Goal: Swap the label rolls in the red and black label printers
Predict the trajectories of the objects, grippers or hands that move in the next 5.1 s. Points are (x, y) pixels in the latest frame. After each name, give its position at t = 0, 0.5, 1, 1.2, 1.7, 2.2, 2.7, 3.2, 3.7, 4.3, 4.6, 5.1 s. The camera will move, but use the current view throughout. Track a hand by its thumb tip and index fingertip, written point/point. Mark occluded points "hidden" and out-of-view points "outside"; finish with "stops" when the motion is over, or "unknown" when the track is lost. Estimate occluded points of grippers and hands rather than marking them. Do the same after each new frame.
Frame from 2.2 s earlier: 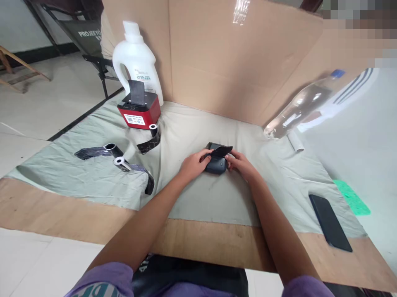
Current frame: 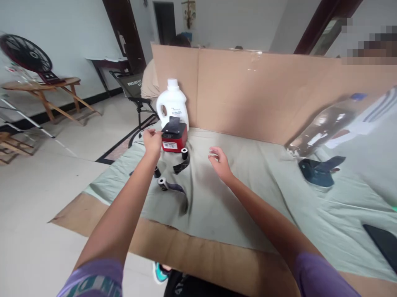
red label printer: (174, 138) (172, 136) (231, 148) (255, 168) (250, 173) (248, 172) (247, 173) (247, 173) (247, 173) (249, 177) (248, 171) (248, 170)
black label roll with white core: hidden hidden hidden hidden hidden hidden hidden hidden hidden hidden (246, 174) (245, 165)
left hand: (161, 131)/(159, 127) (164, 128)/(166, 130) (220, 160)/(212, 142) (242, 176)/(234, 157) (241, 185)/(234, 165) (237, 182)/(231, 165) (237, 185)/(234, 172) (236, 186)/(233, 175) (236, 184)/(232, 176) (240, 187)/(241, 174) (238, 190)/(245, 181) (239, 190)/(239, 169)

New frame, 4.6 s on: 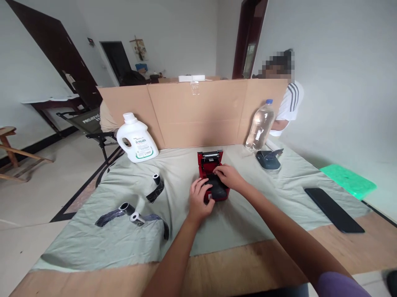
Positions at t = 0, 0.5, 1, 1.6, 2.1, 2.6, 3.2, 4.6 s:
red label printer: (213, 177) (211, 177) (208, 174) (206, 178) (209, 175) (213, 179) (215, 175) (215, 175)
black label roll with white core: (157, 180) (157, 180) (157, 180) (157, 180) (157, 176) (203, 164) (212, 170) (210, 165)
black label roll with white core: (214, 179) (211, 172) (154, 166) (134, 194) stops
left hand: (210, 197)/(212, 186) (210, 196)/(205, 178) (209, 194)/(200, 176) (210, 198)/(201, 176) (211, 195)/(203, 176) (210, 196)/(203, 177) (219, 176)/(221, 162) (215, 170)/(214, 154)
right hand: (216, 171)/(212, 174) (212, 175)/(211, 173) (145, 170)/(149, 166) (132, 198)/(134, 189) (159, 178)/(157, 174) (207, 169)/(203, 157) (217, 174)/(207, 157) (214, 167)/(213, 156)

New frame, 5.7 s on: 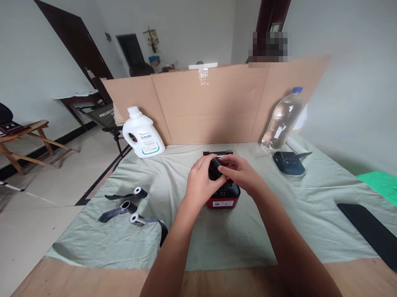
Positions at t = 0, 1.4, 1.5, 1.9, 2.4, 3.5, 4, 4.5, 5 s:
black label roll with white core: (215, 168) (219, 174) (218, 176) (218, 177) (224, 182) (218, 185) stops
left hand: (221, 173)/(218, 156) (219, 205)/(216, 193) (224, 207)/(221, 195) (225, 204)/(221, 192) (223, 202)/(219, 192) (221, 202)/(222, 197) (222, 203)/(224, 198) (218, 201)/(221, 195) (218, 204)/(224, 200)
right hand: (217, 168)/(217, 163) (224, 175)/(213, 170) (222, 175)/(211, 172) (222, 176)/(212, 173) (221, 173)/(218, 174) (211, 176)/(213, 185) (212, 172)/(217, 186) (214, 171)/(217, 181) (229, 153)/(230, 149)

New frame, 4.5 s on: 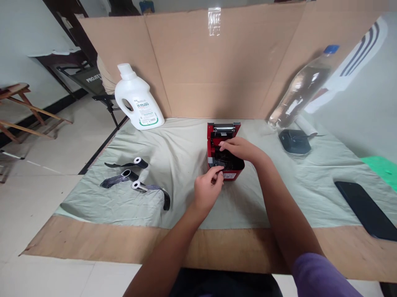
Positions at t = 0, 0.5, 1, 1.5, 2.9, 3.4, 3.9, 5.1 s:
red label printer: (225, 154) (225, 153) (225, 156) (225, 156) (199, 145) (170, 138) (150, 133) (150, 134)
left hand: (221, 173)/(224, 168) (220, 176)/(227, 173) (223, 175)/(224, 163) (223, 174)/(228, 168) (189, 149)/(192, 143) unknown
right hand: (219, 145)/(220, 155) (237, 125)/(237, 122) (237, 141)/(233, 140) (236, 150)/(233, 134) (209, 167)/(219, 135) unknown

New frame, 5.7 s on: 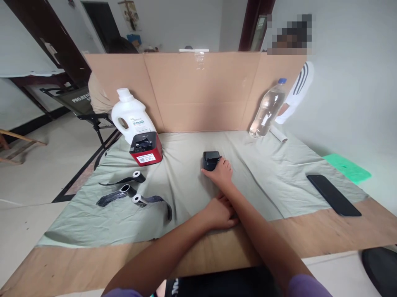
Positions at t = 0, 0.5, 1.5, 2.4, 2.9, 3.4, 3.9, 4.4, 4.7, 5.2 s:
black label roll with white core: hidden hidden hidden hidden hidden hidden (214, 160) (216, 156) (211, 148) (166, 175)
left hand: (242, 220)/(247, 206) (201, 161)/(203, 160) (198, 161)/(200, 155) (200, 174)/(201, 166) (200, 170)/(200, 163) (202, 169)/(205, 158) (207, 150)/(209, 145) (213, 160)/(215, 158) (208, 151)/(207, 145) (170, 167)/(164, 171)

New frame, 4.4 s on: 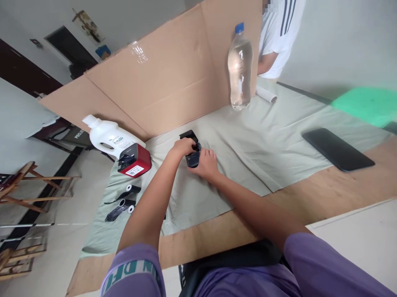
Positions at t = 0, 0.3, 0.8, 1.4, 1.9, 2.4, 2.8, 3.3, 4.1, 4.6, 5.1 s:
black label roll with white core: (195, 148) (182, 143) (153, 181) stops
thin black label roll with wide core: (126, 204) (126, 204) (126, 204) (126, 204) (115, 200) (168, 151) (185, 145) (190, 151) (187, 153) hidden hidden
left hand: (195, 152)/(195, 150) (181, 148)/(179, 141) (155, 173)/(152, 178) (121, 202)/(122, 199) (121, 198)/(112, 206) (165, 149)/(163, 151) (192, 163)/(182, 157) (194, 166)/(196, 160) (193, 167)/(189, 160) (192, 167)/(188, 161) (183, 157)/(180, 152)
right hand: (189, 168)/(198, 152) (188, 168)/(198, 152) (188, 167)/(199, 151) (189, 168)/(199, 151) (189, 167)/(199, 149) (172, 148)/(168, 148) (189, 144)/(185, 144) (195, 146)/(191, 145) (189, 140)/(196, 138) (196, 147)/(194, 141) (196, 147)/(195, 141)

